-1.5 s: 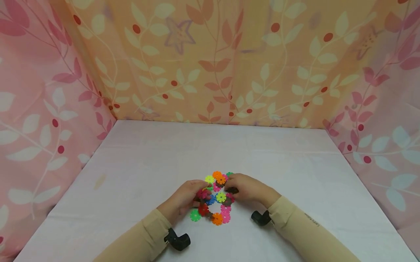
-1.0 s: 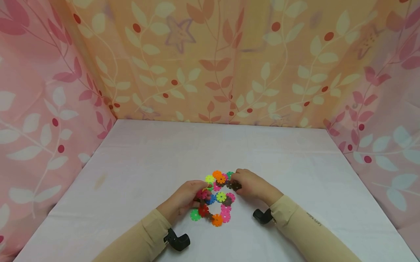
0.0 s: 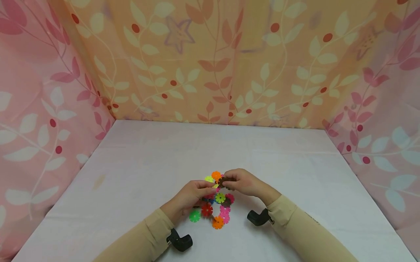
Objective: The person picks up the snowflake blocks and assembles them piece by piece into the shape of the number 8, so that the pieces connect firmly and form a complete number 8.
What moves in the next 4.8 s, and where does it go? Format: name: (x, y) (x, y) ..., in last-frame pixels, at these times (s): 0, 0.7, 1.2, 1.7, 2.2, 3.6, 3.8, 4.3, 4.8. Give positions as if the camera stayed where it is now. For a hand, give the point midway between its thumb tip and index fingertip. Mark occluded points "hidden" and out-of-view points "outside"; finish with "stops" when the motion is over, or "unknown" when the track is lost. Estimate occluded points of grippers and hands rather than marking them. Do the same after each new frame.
brown snowflake block: (222, 182) (221, 183) (222, 184) (221, 185) (217, 184) (213, 186) stops
teal snowflake block: (229, 176) (229, 176) (229, 176) (229, 176) (229, 176) (220, 182) (220, 182) (218, 184) (216, 185)
right hand: (221, 187) (221, 186) (221, 187) (220, 188) (231, 170) (221, 185) (220, 185) stops

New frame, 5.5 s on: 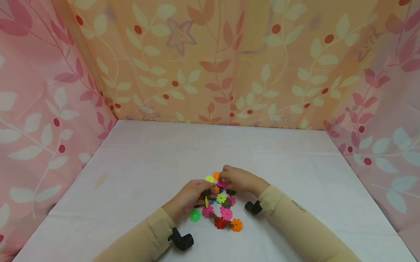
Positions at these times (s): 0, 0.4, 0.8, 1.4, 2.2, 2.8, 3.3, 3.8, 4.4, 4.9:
brown snowflake block: (207, 194) hidden hidden hidden (206, 199) (205, 200) (203, 202) (206, 207) (205, 214) (205, 213)
teal snowflake block: hidden hidden hidden hidden (210, 194) (209, 195) (207, 195) (210, 200) (205, 206) (205, 205)
pink snowflake block: (221, 183) (221, 179) (219, 182) (218, 185) (216, 186) (215, 188) (214, 188) (214, 192) (205, 197) (206, 197)
dark brown snowflake block: (231, 192) (231, 192) (231, 192) (231, 192) (231, 191) (222, 185) (220, 186) hidden hidden hidden
right hand: (221, 186) (221, 182) (219, 183) (216, 186) (227, 189) (221, 189) (217, 189) stops

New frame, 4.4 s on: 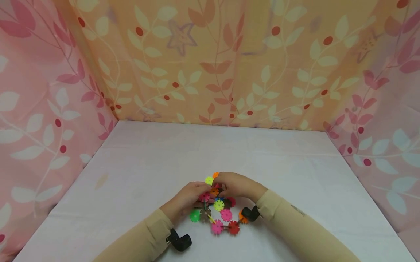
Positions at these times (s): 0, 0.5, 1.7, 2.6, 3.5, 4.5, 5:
pink snowflake block: (205, 197) (206, 198) (210, 195) (214, 194) (212, 194) (210, 200) hidden
orange snowflake block: (215, 192) (215, 190) (219, 180) (219, 182) (217, 180) (233, 167) (224, 181)
right hand: (216, 194) (216, 191) (219, 181) (218, 181) (218, 188) (229, 172) (226, 182)

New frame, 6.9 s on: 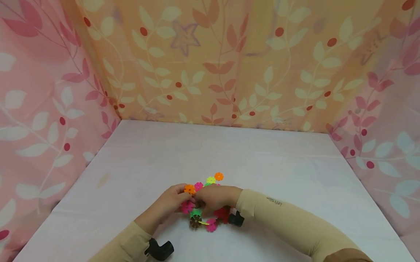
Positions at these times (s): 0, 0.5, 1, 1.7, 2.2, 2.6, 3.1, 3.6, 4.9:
brown snowflake block: (195, 221) (190, 222) (191, 217) (198, 214) (203, 215) stops
teal snowflake block: (191, 215) (186, 215) (189, 209) (198, 206) stops
pink snowflake block: (187, 207) (183, 208) (189, 201) (199, 197) stops
dark brown snowflake block: (188, 198) (185, 198) (193, 194) (202, 191) stops
orange snowflake block: (190, 189) (187, 189) (197, 186) (205, 184) stops
green snowflake block: (196, 213) (199, 213) (209, 188) (211, 186) (214, 182) (217, 181) (213, 184) stops
left hand: (193, 196) (188, 197) (197, 188) (204, 184) stops
right hand: (200, 214) (200, 215) (209, 188) (211, 185) stops

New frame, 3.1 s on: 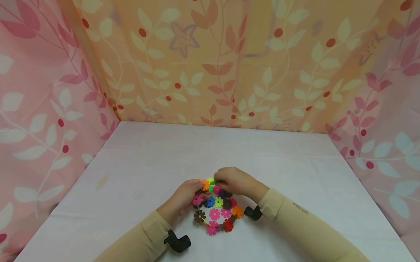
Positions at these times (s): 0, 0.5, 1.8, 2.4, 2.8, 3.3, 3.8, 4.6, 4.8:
right hand: (216, 185) (215, 186) (214, 186) (215, 188) (219, 189) (207, 190) (211, 187) (215, 186) (215, 187)

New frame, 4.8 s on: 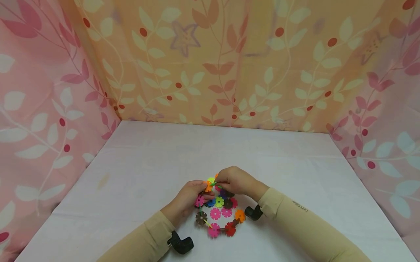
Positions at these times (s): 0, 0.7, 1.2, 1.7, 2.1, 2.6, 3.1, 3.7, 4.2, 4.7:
chain of colorful snowflake blocks: (207, 224) (217, 227) (218, 228) (223, 226) stops
brown snowflake block: (201, 218) (209, 224) (210, 226) (218, 226) stops
teal snowflake block: (200, 209) (206, 216) (204, 219) (212, 219) stops
pink snowflake block: (200, 201) (202, 207) (200, 211) (206, 212) stops
dark brown snowflake block: (204, 194) (204, 200) (201, 203) (206, 204) (207, 205) (206, 205) (206, 204) hidden hidden hidden
orange snowflake block: (208, 187) (208, 193) (203, 197) (209, 197) (209, 198) (210, 198) (209, 198) (208, 191) stops
green snowflake block: (216, 184) (215, 188) (211, 191) hidden hidden hidden (214, 188) (215, 189) stops
purple snowflake block: (222, 193) (222, 193) (223, 192) (222, 184) (220, 182) (219, 185) (219, 184) (222, 185) stops
left hand: (208, 188) (215, 190) (210, 190) (213, 190) (215, 191) (215, 192) (215, 191) (217, 193) (220, 193) (221, 194)
right hand: (216, 187) (213, 187) (223, 195) (221, 185) (218, 180) (215, 183) (217, 185) (223, 188) stops

